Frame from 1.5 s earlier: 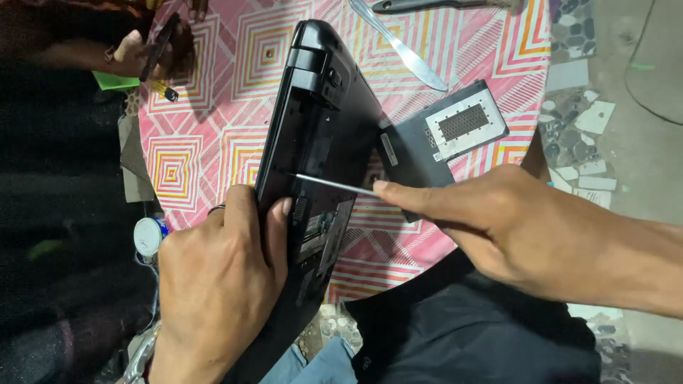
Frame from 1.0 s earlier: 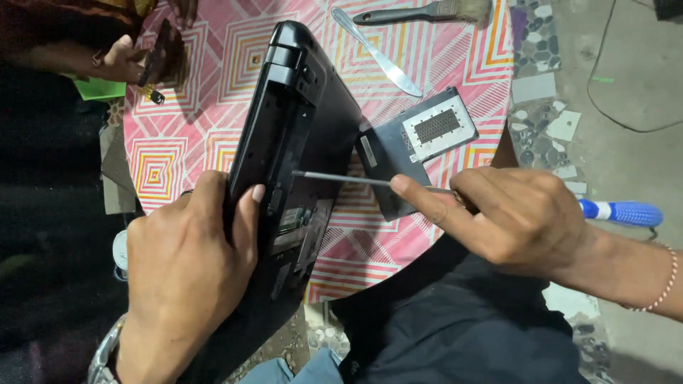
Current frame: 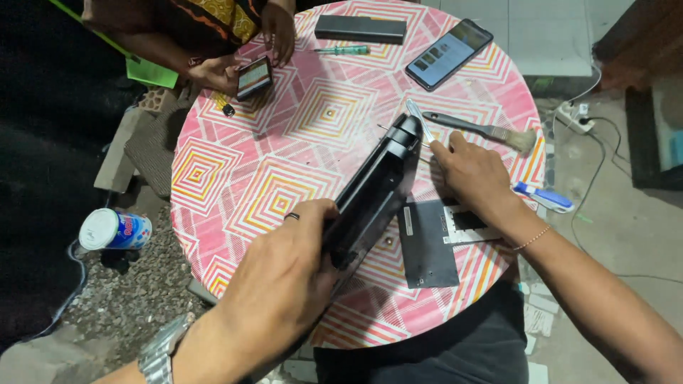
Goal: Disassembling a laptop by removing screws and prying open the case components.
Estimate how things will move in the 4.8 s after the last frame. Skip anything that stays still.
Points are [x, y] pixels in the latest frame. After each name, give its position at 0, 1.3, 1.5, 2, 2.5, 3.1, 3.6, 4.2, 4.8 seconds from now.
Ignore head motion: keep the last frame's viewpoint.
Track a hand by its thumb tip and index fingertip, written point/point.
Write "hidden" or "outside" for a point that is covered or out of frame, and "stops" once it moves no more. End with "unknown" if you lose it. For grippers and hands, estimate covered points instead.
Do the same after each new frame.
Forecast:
black laptop: [352, 235] [331, 220] [336, 231] [318, 237] [306, 244] [308, 238] [310, 240] [307, 241] [305, 251]
long blue-handled screwdriver: [448, 162] [396, 137] [392, 144] [378, 144] stops
silver table knife: [424, 126] [424, 126] [424, 126] [431, 137] [491, 81] [473, 120] [471, 103] [483, 135] [385, 90]
left hand: [328, 267]/[333, 220] [299, 247]/[328, 208] [291, 253]/[327, 211] [294, 252]/[316, 234] [286, 247]/[310, 225] [296, 254]/[316, 217] [294, 254]/[317, 220] [290, 252]/[316, 222] [286, 257]/[307, 235]
right hand: [446, 162]/[439, 148] [439, 167]/[463, 163] [434, 178]/[445, 169] [445, 151]/[457, 158] [473, 99]/[478, 78] [355, 147]/[378, 127] [357, 137]/[370, 117] [334, 186]/[346, 194] [323, 163]/[335, 157]

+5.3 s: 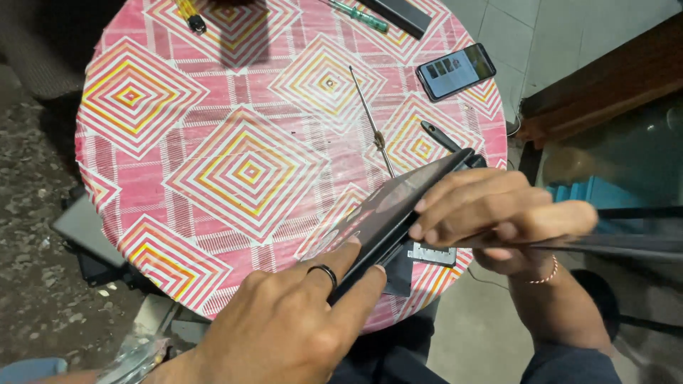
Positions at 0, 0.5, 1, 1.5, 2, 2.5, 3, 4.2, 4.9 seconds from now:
black laptop: [357, 245] [329, 247] [325, 258] [323, 259] [322, 262] [327, 264] [327, 262] [328, 271] [327, 276]
silver table knife: [555, 244] [512, 255] [501, 259] [522, 261] [520, 264] [538, 261] [542, 255] [560, 265] [531, 258]
left hand: [339, 303]/[369, 272] [380, 271]/[352, 238] [385, 284]/[382, 277] [391, 273]/[384, 269] [386, 272]/[378, 279] [389, 275]/[334, 237] [389, 288]/[329, 239] [399, 289]/[352, 250] [401, 302]/[361, 270]
right hand: [491, 252]/[520, 230] [489, 237]/[448, 257] [477, 284]/[452, 262] [515, 259]/[458, 252] [513, 249]/[456, 265] [514, 240]/[471, 263] [522, 252]/[459, 250] [526, 249]/[478, 255] [478, 267]/[519, 244]

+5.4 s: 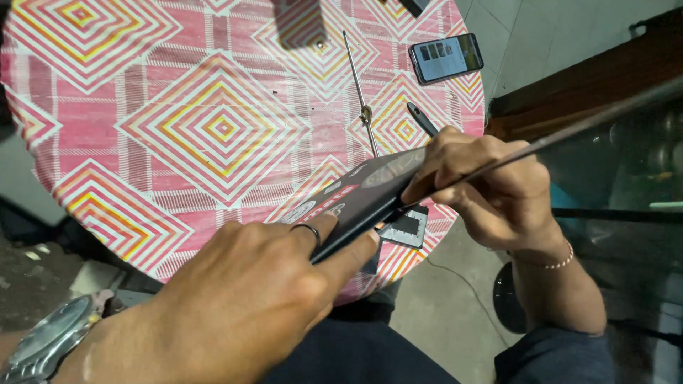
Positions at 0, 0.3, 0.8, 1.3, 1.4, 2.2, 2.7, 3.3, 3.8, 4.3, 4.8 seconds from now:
black laptop: [331, 229] [336, 252] [362, 270] [373, 271] [376, 271] [366, 268] [364, 269] [381, 269] [394, 270] [376, 248] [365, 244]
silver table knife: [523, 154] [490, 119] [548, 167] [575, 215] [575, 215] [596, 228] [578, 207] [620, 265] [612, 239] [587, 225] [612, 221]
left hand: [306, 286]/[368, 236] [306, 291]/[355, 231] [329, 285]/[373, 237] [335, 280]/[381, 243] [339, 283]/[383, 246] [324, 284]/[363, 253] [326, 276]/[361, 244] [361, 281]/[393, 247] [370, 275]/[399, 247] [352, 254]/[374, 224] [342, 237]/[364, 209]
right hand: [439, 194]/[439, 187] [432, 176]/[426, 170] [454, 185]/[459, 181] [478, 240]/[455, 212] [482, 244]/[456, 221] [488, 235]/[479, 208] [479, 210]/[479, 190] [516, 268]/[483, 234] [500, 243]/[486, 228] [502, 211]/[503, 202] [553, 205]/[563, 184]

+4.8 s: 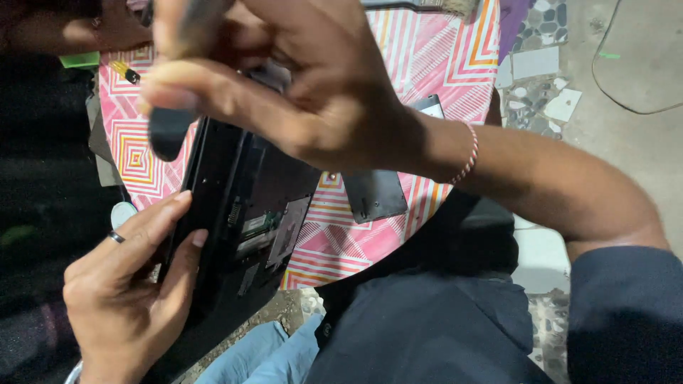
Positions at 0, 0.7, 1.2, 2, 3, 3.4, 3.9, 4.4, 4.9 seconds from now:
black laptop: [243, 219] [250, 203] [233, 201] [239, 192] [243, 195] [241, 196] [249, 198] stops
long blue-handled screwdriver: [301, 68] [301, 68] [301, 68] [420, 149] [388, 215] [387, 218] [387, 214] [383, 216] [385, 224]
silver table knife: [187, 64] [408, 80] [346, 57] [361, 62] stops
left hand: [195, 231]/[184, 201] [184, 222]/[175, 194] [178, 217]/[166, 187] [189, 218]/[172, 187] [210, 216]/[189, 170] [214, 188]/[178, 217] [220, 190]/[188, 219] [214, 192]/[199, 163] [215, 192]/[197, 153]
right hand: [167, 103]/[175, 54] [373, 45]/[367, 44] [340, 102]/[361, 79] [489, 212]/[499, 207] [471, 243]/[482, 230] [472, 245]/[481, 233] [473, 243]/[479, 230] [469, 245]/[473, 233] [476, 260]/[488, 241]

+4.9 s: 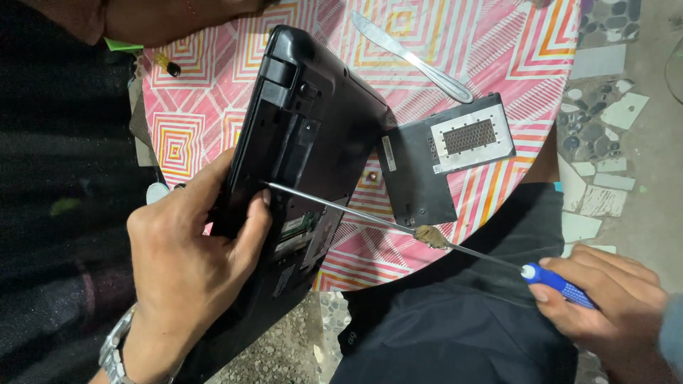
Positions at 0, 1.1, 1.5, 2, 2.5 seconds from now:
black laptop: [290, 203] [289, 205] [289, 202] [274, 195] [274, 188]
long blue-handled screwdriver: [430, 236] [439, 233] [434, 231] [431, 205] [419, 196]
left hand: [257, 196]/[241, 154] [262, 211]/[217, 181] [251, 217]/[217, 183] [225, 178]/[204, 151] [235, 171]/[199, 191]
right hand: [533, 283]/[548, 262] [553, 283]/[585, 269] [551, 282]/[582, 264] [547, 252]/[568, 235] [531, 232]/[550, 216]

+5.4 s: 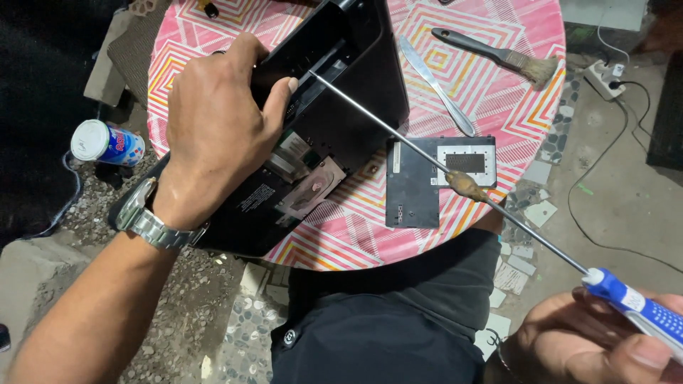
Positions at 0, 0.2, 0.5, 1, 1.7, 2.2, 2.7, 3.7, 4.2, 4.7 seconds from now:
black laptop: [293, 139] [283, 132] [282, 137] [288, 158] [279, 154] [293, 166] [285, 168] [265, 207] [262, 179] [305, 148]
long blue-handled screwdriver: [465, 185] [502, 179] [536, 174] [481, 106] [369, 62] [357, 44] stops
silver table knife: [437, 86] [437, 86] [437, 86] [437, 86] [437, 86] [437, 86] [436, 75] [495, 139] [414, 139] [382, 217]
black laptop access cover with metal vent: [432, 177] [432, 177] [432, 177] [432, 177] [432, 177] [432, 177] [432, 177] [478, 167] [465, 128] [465, 128]
left hand: [287, 79]/[255, 62] [271, 68]/[250, 56] [282, 97]/[245, 57] [296, 139]/[258, 110] [288, 137]/[273, 124] [303, 150]/[277, 136] [295, 147]/[272, 121] [216, 248]/[191, 235] [172, 149]/[195, 115] [259, 106]/[283, 72]

